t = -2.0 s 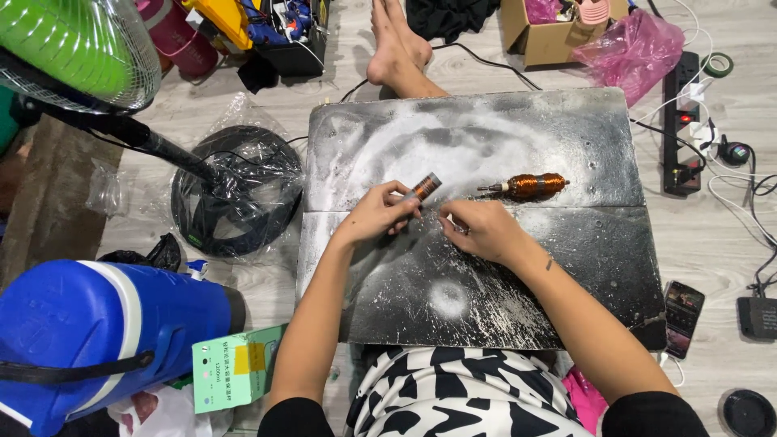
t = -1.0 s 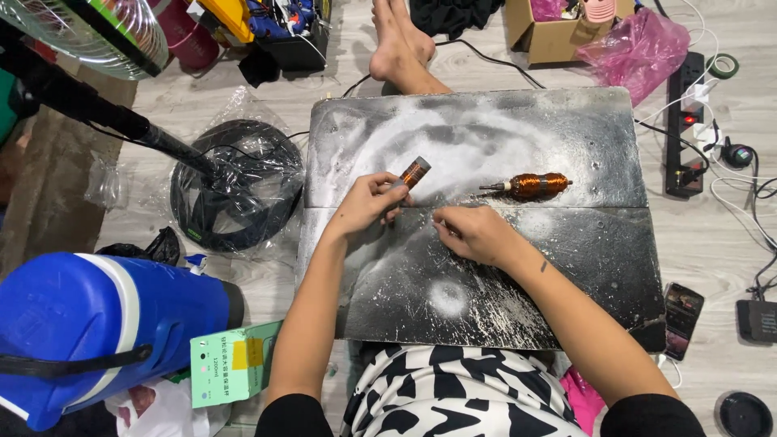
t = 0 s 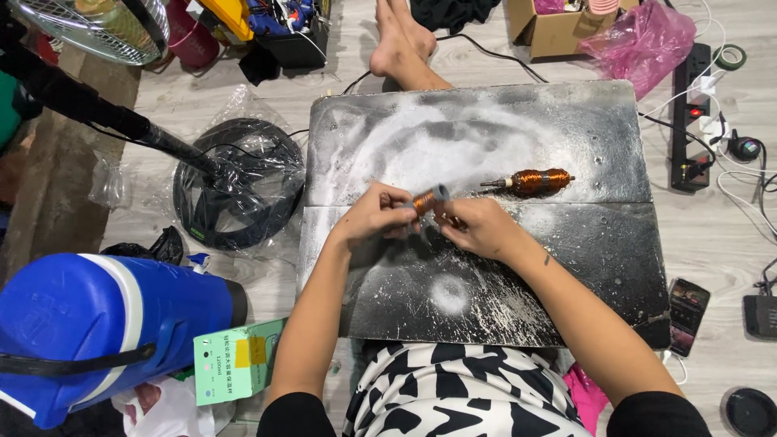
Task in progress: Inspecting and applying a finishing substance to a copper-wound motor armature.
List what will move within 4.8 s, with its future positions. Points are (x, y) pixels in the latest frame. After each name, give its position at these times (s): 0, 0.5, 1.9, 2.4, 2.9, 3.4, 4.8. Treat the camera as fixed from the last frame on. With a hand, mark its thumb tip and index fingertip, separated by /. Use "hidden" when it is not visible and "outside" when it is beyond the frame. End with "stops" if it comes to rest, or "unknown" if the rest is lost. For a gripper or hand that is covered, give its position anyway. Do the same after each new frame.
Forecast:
grey tube wound with copper wire: (425, 202) (426, 208) (441, 248) (426, 186) (429, 214) (446, 250) (428, 187)
copper-wound motor armature: (535, 182) (535, 182) (535, 182) (535, 182) (531, 181) (520, 173) (516, 178)
left hand: (417, 213)/(418, 217) (421, 220)/(416, 229) (425, 248)/(432, 250) (416, 197)/(420, 204) (419, 224)/(420, 233) (428, 251)/(441, 254) (424, 202)/(425, 201)

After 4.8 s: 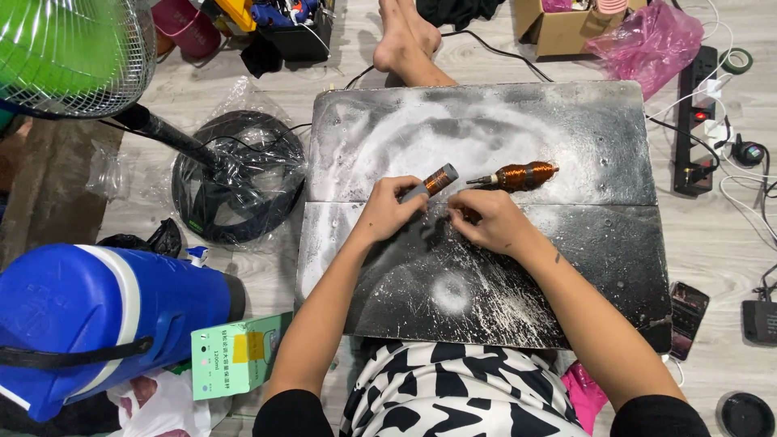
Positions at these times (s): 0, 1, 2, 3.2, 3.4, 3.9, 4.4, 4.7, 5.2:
grey tube wound with copper wire: (431, 185) (430, 192) (437, 233) (417, 186) (405, 178) (289, 142) (371, 148) (394, 140) (410, 162)
copper-wound motor armature: (521, 177) (495, 183) (498, 183) (490, 191) (491, 189) (534, 172) (552, 172) stops
left hand: (427, 200)/(428, 198) (425, 210)/(427, 200) (433, 242)/(426, 248) (426, 197)/(414, 194) (412, 187)/(401, 185) (304, 140)/(289, 144) (392, 160)/(366, 150) (405, 152)/(378, 151) (413, 181)/(394, 170)
right hand: (453, 211)/(449, 207) (449, 215)/(448, 211) (447, 217)/(444, 213) (500, 205)/(485, 174) (503, 200)/(488, 171) (544, 183)/(535, 154) (509, 159)/(507, 122) (431, 146)/(433, 122) (419, 181)/(416, 183)

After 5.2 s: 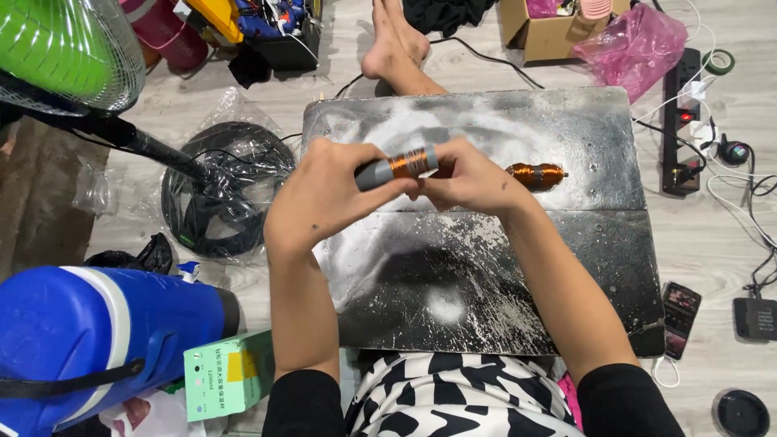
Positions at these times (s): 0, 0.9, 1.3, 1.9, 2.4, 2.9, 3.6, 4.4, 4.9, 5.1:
grey tube wound with copper wire: (398, 168) (400, 140) (413, 194) (402, 132) (424, 202) (418, 172) (400, 163) (398, 126) (427, 202) (414, 145)
left hand: (402, 186)/(383, 176) (398, 166)/(389, 148) (401, 212)/(403, 199) (400, 152)/(394, 137) (414, 215)/(416, 205) (408, 185)/(401, 186) (399, 181)/(399, 176) (400, 149)/(395, 140) (420, 211)/(421, 203) (409, 161)/(403, 159)
right hand: (408, 186)/(406, 188) (427, 166)/(415, 162) (420, 170)/(419, 167) (434, 164)/(427, 163) (437, 173)/(429, 169) (445, 172)/(440, 168) (432, 172)/(428, 169) (440, 171)/(433, 169) (446, 146)/(441, 146) (444, 165)/(441, 164)

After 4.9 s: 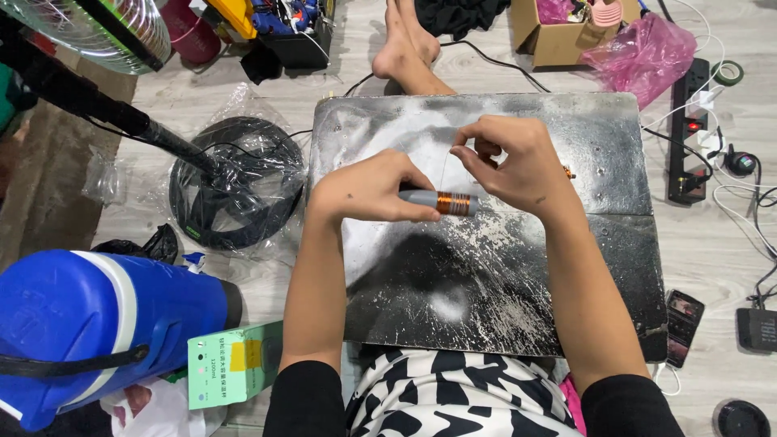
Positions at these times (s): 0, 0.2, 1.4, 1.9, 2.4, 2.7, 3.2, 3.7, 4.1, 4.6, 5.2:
grey tube wound with copper wire: (438, 203) (427, 146) (414, 137) (440, 201) (425, 136) (444, 198) (427, 153) (429, 127) (437, 180) (425, 159) (446, 195)
left hand: (431, 212)/(433, 204) (423, 162)/(415, 160) (411, 156)/(407, 150) (431, 209)/(434, 206) (423, 152)/(422, 143) (438, 210)/(427, 209) (431, 169)/(422, 160) (437, 140)/(423, 147) (436, 194)/(420, 203) (436, 171)/(418, 175) (444, 206)/(432, 204)
right hand: (460, 148)/(456, 148) (458, 167)/(456, 166) (454, 179)/(446, 176) (463, 162)/(463, 161) (465, 182)/(449, 182) (466, 174)/(452, 165) (459, 172)/(457, 174) (462, 162)/(454, 150) (458, 166)/(453, 161) (459, 169)/(454, 167) (454, 171)/(443, 164)

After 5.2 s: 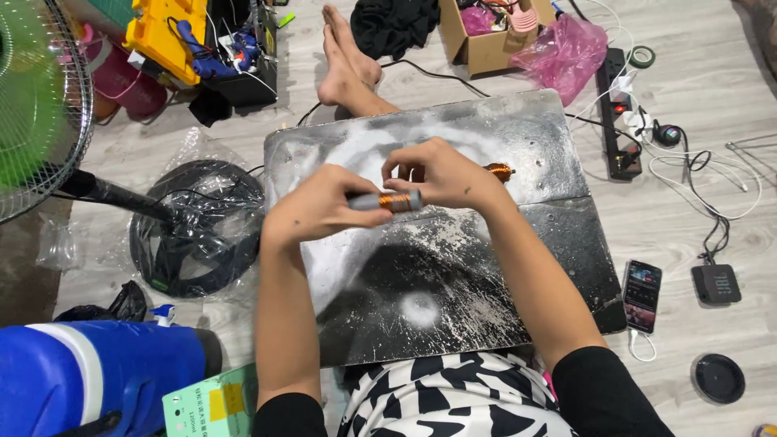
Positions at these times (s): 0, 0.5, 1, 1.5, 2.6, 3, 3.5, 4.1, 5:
grey tube wound with copper wire: (386, 203) (367, 173) (364, 172) (365, 179) (384, 206) (359, 167) (374, 200) (363, 175) (378, 197)
left hand: (385, 213)/(375, 214) (375, 188)/(363, 184) (372, 186)/(358, 199) (379, 192)/(367, 194) (387, 218)/(372, 226) (370, 181)/(358, 188) (373, 215)/(359, 226) (368, 193)/(357, 192) (374, 215)/(368, 214)
right hand: (394, 179)/(383, 174) (395, 181)/(385, 179) (390, 177)/(384, 180) (394, 185)/(390, 187) (395, 186)/(388, 184) (392, 187)/(385, 186) (386, 182)/(383, 182) (390, 186)/(386, 184) (400, 180)/(401, 179)

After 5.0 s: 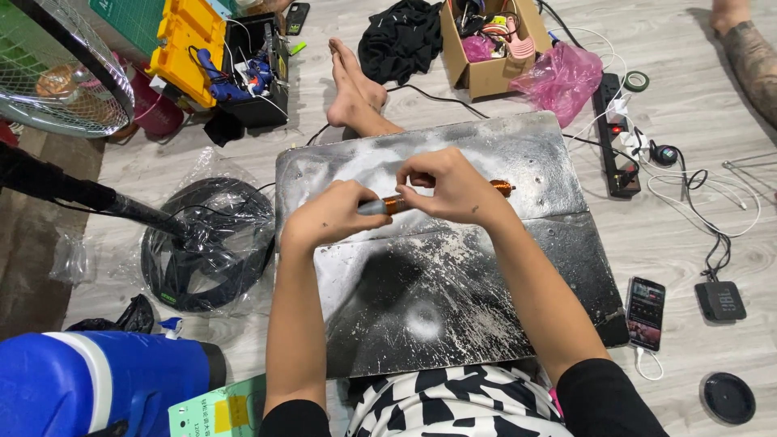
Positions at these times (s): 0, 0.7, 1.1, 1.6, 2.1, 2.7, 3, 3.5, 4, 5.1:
grey tube wound with copper wire: (384, 206) (382, 203) (377, 202) (383, 208) (383, 184) (397, 237) (382, 213) (391, 252) (383, 211) (394, 204)
left hand: (380, 223)/(374, 223) (382, 223)/(380, 212) (377, 219)/(374, 209) (383, 224)/(379, 224) (383, 194)/(374, 197) (392, 244)/(397, 244) (384, 223)/(372, 228) (389, 265)/(388, 262) (382, 219)/(378, 229) (396, 214)/(396, 220)
right hand: (405, 190)/(406, 189) (404, 188)/(398, 187) (404, 202)/(399, 200) (403, 191)/(397, 192) (403, 197)/(402, 200) (415, 200)/(412, 200) (410, 225)/(405, 227) (400, 223)/(394, 225) (410, 232)/(407, 232) (417, 224)/(417, 224)

